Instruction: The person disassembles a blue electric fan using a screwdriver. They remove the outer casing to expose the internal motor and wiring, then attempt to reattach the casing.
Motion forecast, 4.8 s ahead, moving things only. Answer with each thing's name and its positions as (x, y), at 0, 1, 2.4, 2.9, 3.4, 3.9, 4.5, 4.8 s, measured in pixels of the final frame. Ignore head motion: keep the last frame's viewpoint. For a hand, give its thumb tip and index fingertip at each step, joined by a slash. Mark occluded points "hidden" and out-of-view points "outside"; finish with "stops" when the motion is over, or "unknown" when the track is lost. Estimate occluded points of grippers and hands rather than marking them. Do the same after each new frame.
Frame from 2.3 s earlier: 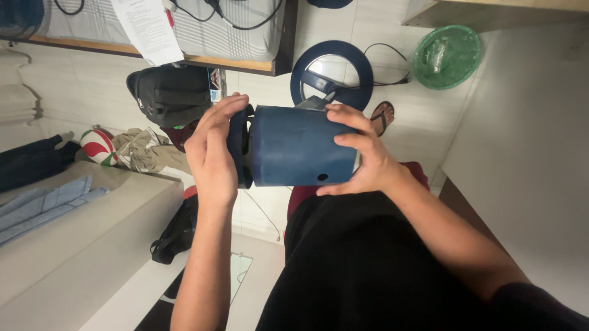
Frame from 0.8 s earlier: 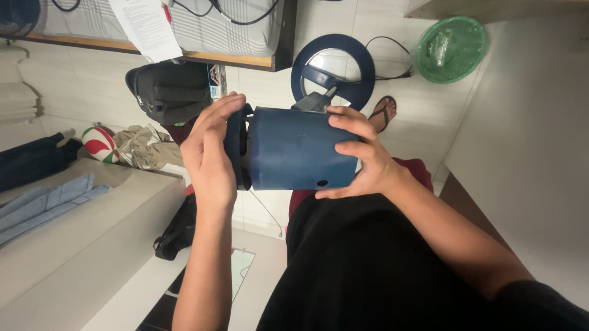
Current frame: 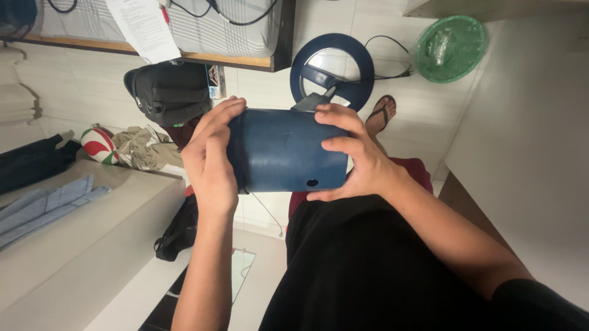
blue plastic motor casing: (294, 151) (285, 141) (285, 139) (284, 139) (293, 138) (295, 136) (380, 146) (416, 139)
blue stand fan body with motor: (318, 98) (306, 83) (310, 89) (309, 88) (302, 84) (305, 81) (276, 134) (281, 108)
left hand: (220, 132)/(243, 109) (209, 114)/(231, 89) (228, 107)/(244, 87) (215, 94)/(243, 78) (190, 85)/(238, 82) (185, 87)/(236, 82) (149, 149)/(199, 128) (302, 180)/(307, 157)
right hand: (311, 199)/(324, 145) (305, 181)/(313, 130) (294, 171)/(312, 129) (293, 171)/(312, 128) (300, 180)/(330, 129) (304, 180)/(333, 127) (442, 179)/(420, 106) (493, 151)/(439, 108)

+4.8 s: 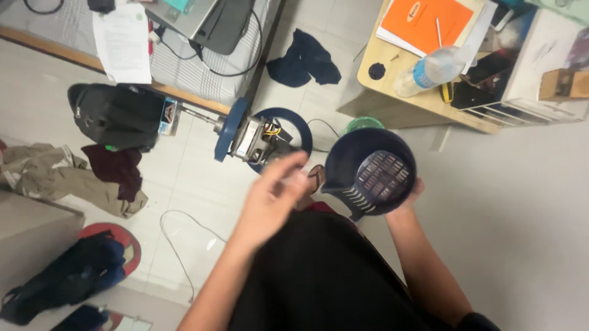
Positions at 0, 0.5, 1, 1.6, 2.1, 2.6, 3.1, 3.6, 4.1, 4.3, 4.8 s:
blue plastic motor casing: (370, 172) (358, 189) (355, 183) (396, 129) (357, 120) (329, 71) (328, 62) (309, 63) (337, 86) (358, 111) (303, 109)
blue stand fan body with motor: (269, 143) (269, 143) (269, 143) (262, 137) (260, 130) (266, 134) (267, 134) (269, 130) (269, 131) (266, 130) (275, 130)
left hand: (298, 179)/(302, 162) (303, 180)/(306, 172) (305, 162)/(316, 164) (248, 92)/(201, 77) (255, 86)/(223, 65) (252, 96)/(222, 83) (249, 94)/(225, 84) (241, 80)/(232, 77) (232, 79)/(221, 74) (229, 78)/(219, 71) (213, 79)/(231, 60)
right hand: (422, 181)/(385, 151) (395, 228)/(379, 180) (384, 219)/(366, 173) (426, 161)/(392, 129) (385, 154)/(356, 119) (364, 106)/(319, 87) (369, 84)/(320, 76) (345, 89)/(308, 72) (354, 127)/(354, 66) (378, 148)/(383, 71) (325, 137)/(325, 79)

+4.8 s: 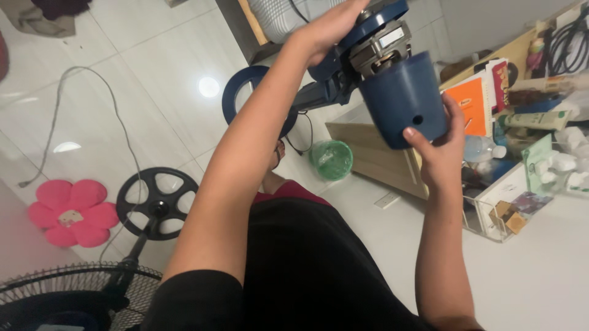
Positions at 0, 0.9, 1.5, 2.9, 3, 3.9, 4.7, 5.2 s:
blue plastic motor casing: (405, 99) (390, 76) (393, 70) (392, 66) (391, 66) (394, 65) (389, 66) (378, 79)
blue stand fan body with motor: (328, 89) (333, 87) (336, 85) (342, 80) (342, 80) (345, 82) (337, 87) (316, 96)
left hand: outside/(369, 1) (367, 2)/(372, 5) outside/(377, 2) outside/(376, 2) outside/(381, 6) (379, 4)/(378, 15) (378, 9)/(380, 18) (349, 4)/(366, 14)
right hand: (406, 134)/(441, 96) (401, 104)/(433, 72) (415, 93)/(434, 73) (406, 93)/(433, 68) (406, 92)/(432, 68) (418, 88)/(434, 69) (415, 85)/(430, 66) (389, 103)/(415, 82)

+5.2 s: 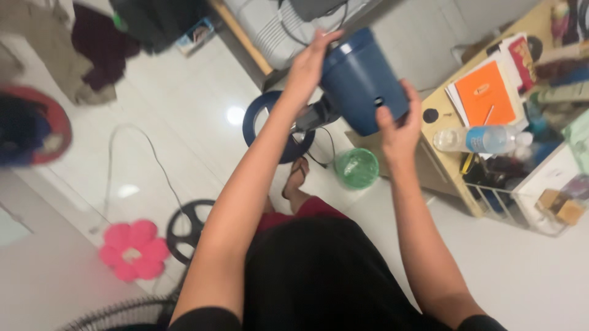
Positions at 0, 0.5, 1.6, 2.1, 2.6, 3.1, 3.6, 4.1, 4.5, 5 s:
blue plastic motor casing: (365, 87) (367, 93) (355, 122) (364, 125) (378, 125) (397, 115) (385, 130) (381, 121) (375, 116) (370, 117)
blue stand fan body with motor: (315, 114) (326, 128) (385, 111) (382, 112) (393, 111) (403, 108) (397, 112) (398, 102) (380, 80) (386, 47)
left hand: (318, 31)/(341, 33) (306, 45)/(323, 46) (345, 174)/(308, 110) (360, 176)/(309, 123) (370, 176)/(319, 122) unknown
right hand: (380, 108)/(404, 81) (361, 125)/(397, 90) (395, 75)/(351, 60) (411, 90)/(354, 73) (429, 107)/(377, 71) (409, 169)/(388, 78) (416, 168)/(399, 78) (406, 157)/(393, 93) (412, 135)/(394, 114) (398, 128)/(391, 116)

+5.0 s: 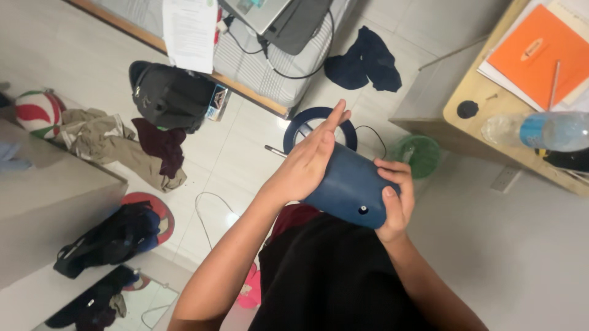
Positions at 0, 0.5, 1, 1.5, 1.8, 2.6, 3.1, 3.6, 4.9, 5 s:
blue plastic motor casing: (352, 187) (348, 181) (348, 173) (353, 167) (352, 162) (424, 173) (421, 184) (421, 184) (364, 175) (365, 174)
blue stand fan body with motor: (318, 138) (330, 139) (335, 131) (345, 121) (348, 119) (339, 158) (345, 163) (338, 165) (325, 166) (321, 168)
left hand: (328, 130)/(339, 99) (333, 124)/(345, 102) (324, 106)/(342, 110) (334, 111)/(338, 106) (331, 107)/(336, 105) (322, 121)/(319, 107) (317, 161)/(301, 126) (303, 158)/(295, 129) (334, 146)/(336, 115) (329, 142)/(338, 115)
right hand: (386, 190)/(379, 172) (385, 188)/(377, 169) (354, 213)/(383, 152) (359, 206)/(378, 157) (362, 203)/(375, 151) (441, 206)/(453, 156) (459, 213)/(451, 165) (446, 215)/(449, 161) (363, 214)/(396, 182) (365, 210)/(397, 176)

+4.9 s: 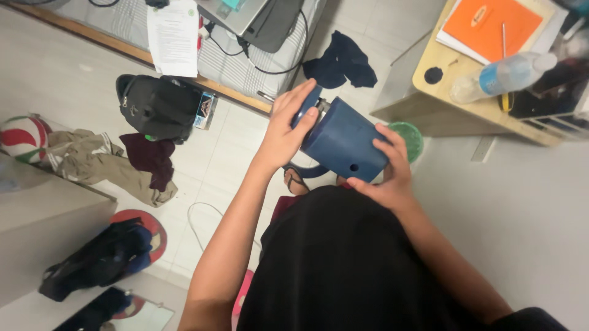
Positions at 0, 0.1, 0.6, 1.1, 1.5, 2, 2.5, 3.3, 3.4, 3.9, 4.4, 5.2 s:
blue plastic motor casing: (346, 141) (347, 140) (347, 138) (344, 135) (352, 139) (344, 135) (346, 130) (347, 131) (348, 130) (348, 128) (349, 127) (352, 131)
blue stand fan body with motor: (309, 133) (306, 136) (302, 141) (299, 147) (302, 140) (297, 148) (299, 150) (302, 151) (302, 151) (303, 151) (306, 150) (313, 153)
left hand: (316, 112)/(314, 85) (311, 108)/(316, 85) (289, 95)/(313, 84) (291, 94)/(315, 86) (288, 94)/(313, 85) (290, 94)/(315, 87) (291, 95)/(316, 86) (292, 95)/(316, 85) (292, 95)/(315, 85) (292, 95)/(314, 86) (300, 100)/(316, 85) (309, 108)/(319, 86)
right hand: (351, 180)/(375, 141) (352, 176)/(375, 135) (353, 175)/(377, 133) (346, 175)/(374, 133) (349, 179)/(387, 129) (341, 175)/(378, 124) (348, 172)/(380, 113) (349, 171)/(377, 116) stops

